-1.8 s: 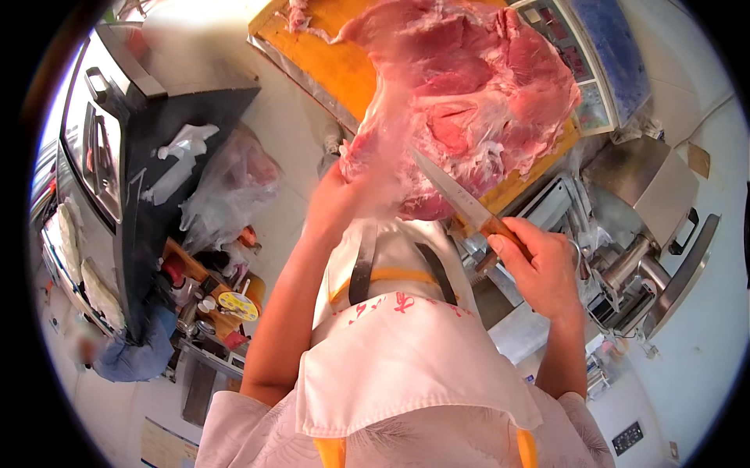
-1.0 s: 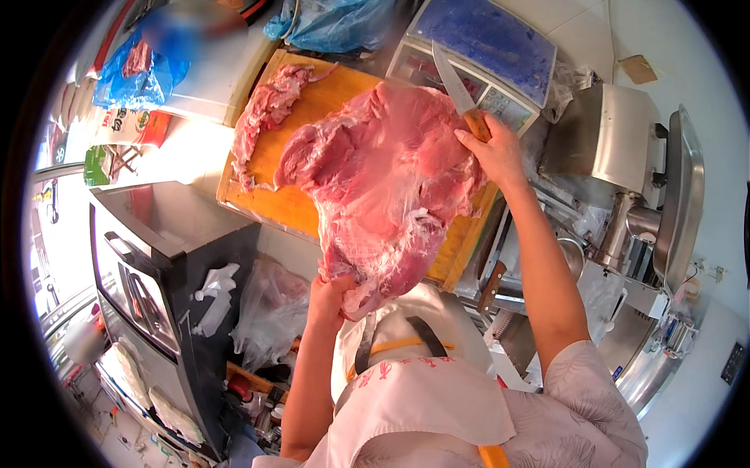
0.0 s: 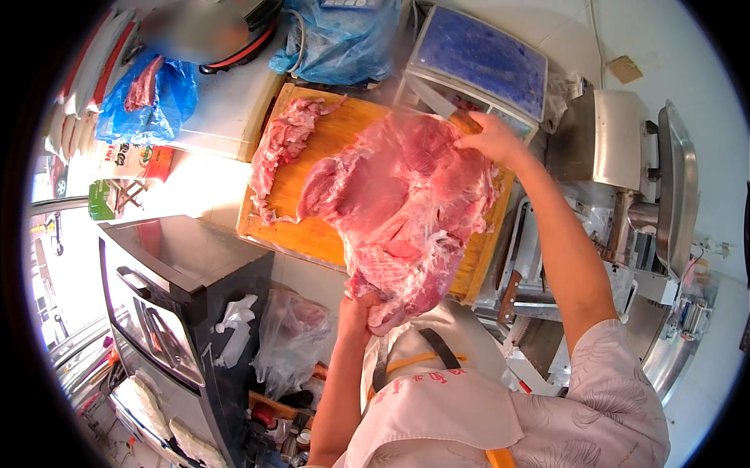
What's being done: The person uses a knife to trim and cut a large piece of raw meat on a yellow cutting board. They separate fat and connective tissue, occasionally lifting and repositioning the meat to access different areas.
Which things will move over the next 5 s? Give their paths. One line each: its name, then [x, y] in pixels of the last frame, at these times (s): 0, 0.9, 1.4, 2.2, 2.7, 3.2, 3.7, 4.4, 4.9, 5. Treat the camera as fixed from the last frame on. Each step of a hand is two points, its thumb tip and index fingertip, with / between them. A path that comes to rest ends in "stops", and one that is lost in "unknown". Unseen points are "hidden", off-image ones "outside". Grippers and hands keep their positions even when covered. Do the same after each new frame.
large slab of raw meat: [404, 211] [403, 214] [411, 205] [429, 203] [429, 203] [429, 203] [413, 206] stops
knife with wooden handle: [445, 109] [436, 117] [503, 194] [447, 227] [447, 227] [447, 227] [453, 218] [400, 240] [385, 239] [386, 239]
left hand: [377, 299]/[374, 289] [353, 283]/[355, 272] [311, 197]/[313, 192] [299, 216]/[299, 210] [297, 224]/[295, 215] [296, 220]/[293, 215] [311, 224]/[300, 209] [334, 191]/[323, 181] [334, 188]/[334, 169] [335, 190]/[336, 171]
right hand: [460, 146]/[464, 131] [474, 160]/[472, 143] [501, 238]/[509, 227] [540, 115]/[531, 120] [537, 91]/[526, 90] [538, 98]/[528, 101] [467, 258]/[481, 243] [413, 276]/[415, 280] [392, 269]/[396, 275] [393, 269]/[396, 274]

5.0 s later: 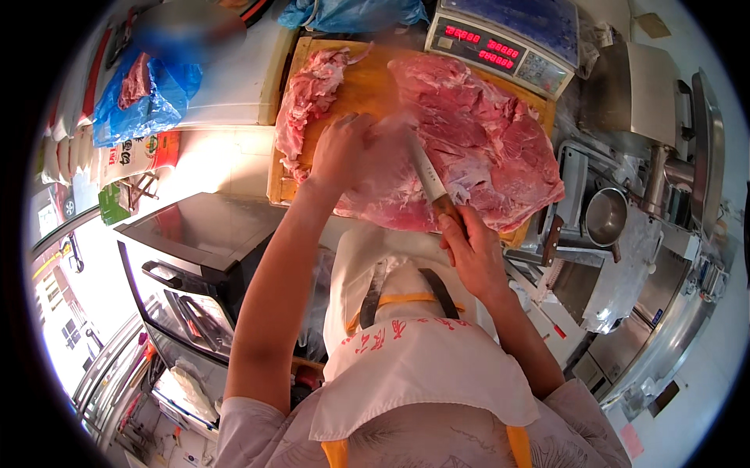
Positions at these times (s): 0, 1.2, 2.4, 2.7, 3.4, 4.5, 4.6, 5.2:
knife with wooden handle: [434, 187] [463, 178] [416, 173] [402, 158] [392, 167] [380, 174] [378, 175] [413, 222]
left hand: [372, 140]/[370, 121] [412, 200]/[400, 165] [380, 147]/[373, 129] [375, 145]/[370, 131] [370, 153]/[366, 141] [328, 185]/[328, 172] [327, 188]/[327, 174] [318, 192]/[318, 182]
right hand: [445, 218]/[446, 223] [474, 216]/[465, 225] [419, 206]/[428, 204] [402, 184]/[411, 173] [391, 195]/[404, 191] [391, 218]/[402, 215] [392, 219]/[403, 215] [421, 247]/[430, 245]

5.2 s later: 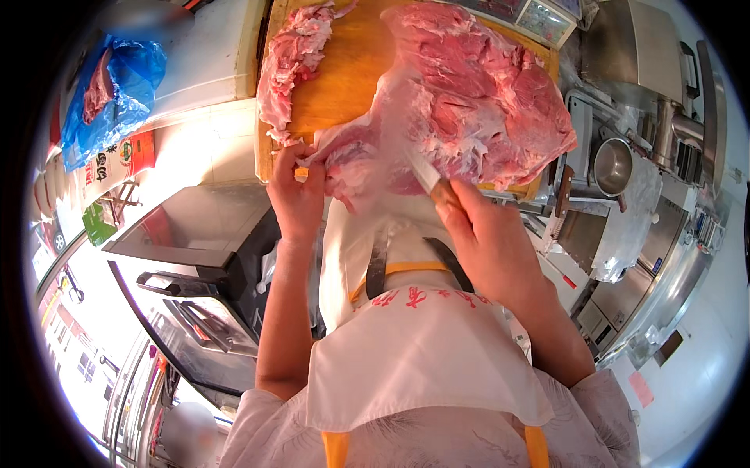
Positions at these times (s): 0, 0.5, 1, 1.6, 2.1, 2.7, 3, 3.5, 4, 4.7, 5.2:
knife with wooden handle: [431, 183] [394, 137] [402, 183] [406, 213] [405, 220] [409, 207] [415, 191] [429, 191] [390, 177] [386, 222] [384, 204]
fatty chunk of raw meat: [349, 164] [361, 163] [354, 163] [347, 175] [345, 179] [346, 187] [348, 170] [352, 158] [354, 166] [350, 176] [346, 179]
left hand: [314, 163]/[312, 152] [365, 176]/[355, 129] [369, 194]/[359, 157] [364, 201]/[347, 171] [357, 203]/[340, 184] [362, 212]/[337, 194] [363, 203]/[358, 155] [352, 178]/[356, 143] [350, 176]/[355, 146] [348, 194]/[348, 161] [343, 197]/[344, 167]
right hand: [444, 209]/[453, 207] [413, 163]/[417, 147] [421, 212]/[416, 180] [423, 242]/[423, 203] [421, 258]/[423, 219] [425, 248]/[424, 207] [426, 226]/[432, 188] [438, 221]/[445, 186] [400, 209]/[404, 181] [391, 269]/[401, 235] [385, 266]/[396, 219]

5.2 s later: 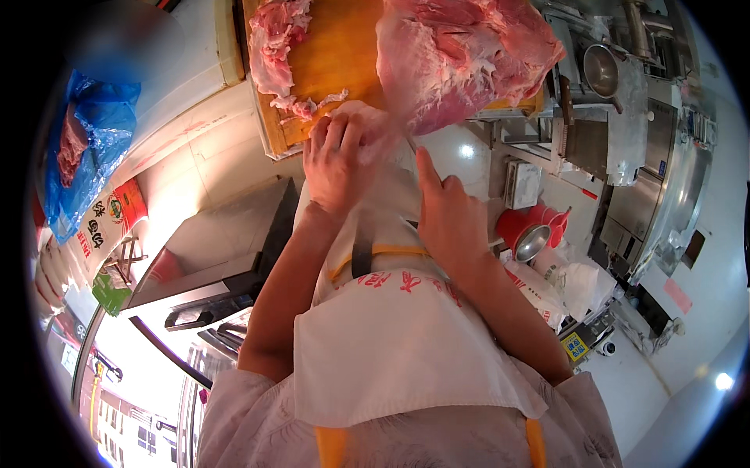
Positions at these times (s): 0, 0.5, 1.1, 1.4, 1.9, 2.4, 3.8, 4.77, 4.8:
knife with wooden handle: [411, 143] [409, 151] [422, 182] [457, 196] [501, 98] [525, 59] [573, 19] [554, 13] [557, 13]
fatty chunk of raw meat: [363, 131] [356, 134] [351, 137] [351, 136] [343, 130] [396, 106] [498, 45] [459, 49] [461, 49]
left hand: [363, 152]/[360, 118] [365, 149]/[353, 124] [347, 160]/[342, 127] [349, 155]/[337, 115] [286, 120]/[341, 96] [324, 69]/[387, 57] [463, 55]/[449, 31] [395, 56]/[407, 22] [402, 60]/[408, 24]
right hand: [429, 206]/[428, 153] [425, 214]/[424, 161] [439, 233]/[435, 194] [464, 241]/[477, 205] [466, 169]/[470, 148] [467, 110]/[480, 82] [549, 75]/[543, 44] [504, 50]/[528, 49] [507, 48]/[531, 48]

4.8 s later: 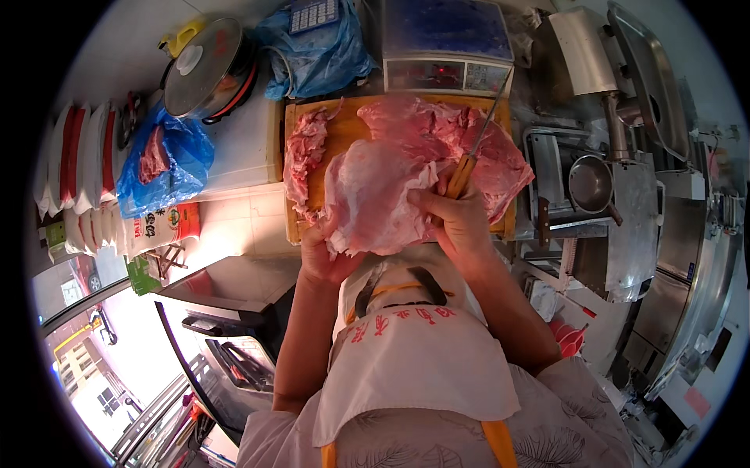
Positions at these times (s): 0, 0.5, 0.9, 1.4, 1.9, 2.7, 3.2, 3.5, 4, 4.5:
knife with wooden handle: [472, 150] [483, 148] [511, 150] [473, 119] [480, 128] [485, 134] [508, 144] [507, 146] [509, 158] [478, 148]
fatty chunk of raw meat: [377, 199] [381, 197] [415, 191] [423, 189] [428, 194] [427, 192] [420, 191] [429, 192] [430, 191] [422, 192]
left hand: [327, 212]/[356, 176] [360, 218]/[360, 181] [417, 210]/[412, 181] [426, 207]/[408, 180] [429, 173]/[427, 157] [417, 187]/[428, 176] [439, 226]/[451, 212] [406, 174]/[404, 162] [420, 185]/[422, 166] [408, 199]/[412, 198]
right hand: [415, 194]/[446, 188] [429, 183]/[454, 182] [463, 182]/[481, 186] [457, 160]/[471, 156] [458, 166]/[471, 162] [461, 169]/[472, 161] [476, 177]/[482, 171] [476, 179]/[483, 176] [478, 191]/[486, 188] [462, 185]/[470, 172]

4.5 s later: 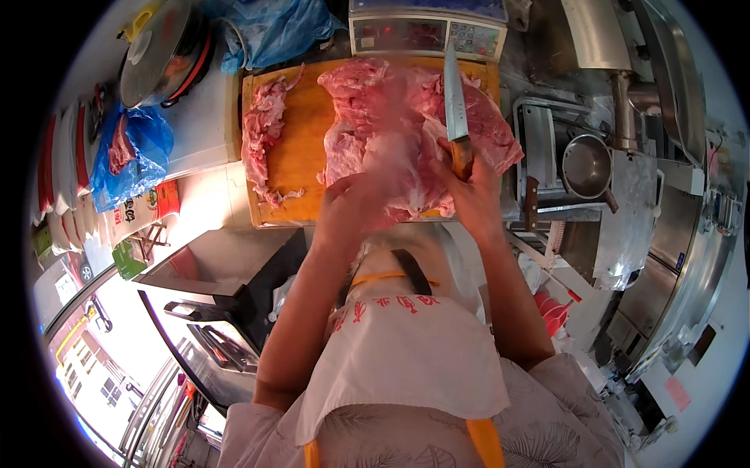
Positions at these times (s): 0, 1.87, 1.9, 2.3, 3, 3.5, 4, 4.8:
knife with wooden handle: [457, 119] [422, 151] [420, 147] [370, 132] [357, 178] [407, 224] [475, 209] [486, 203]
fatty chunk of raw meat: [389, 170] [309, 198] [308, 201] [219, 257] [116, 148] [142, 135] stops
left hand: [372, 179]/[379, 177] [312, 198]/[312, 160] [311, 202]/[310, 162] [220, 265]/[222, 226] [137, 122]/[156, 110] [177, 171]/[170, 165] [325, 181]/[329, 167] [303, 166]/[309, 159]
right hand: [436, 163]/[446, 146] [383, 158]/[389, 135] [384, 156]/[389, 135] [346, 152]/[358, 150] [329, 182]/[349, 163] [376, 217]/[384, 210] [436, 225]/[436, 223] [449, 223]/[448, 222]

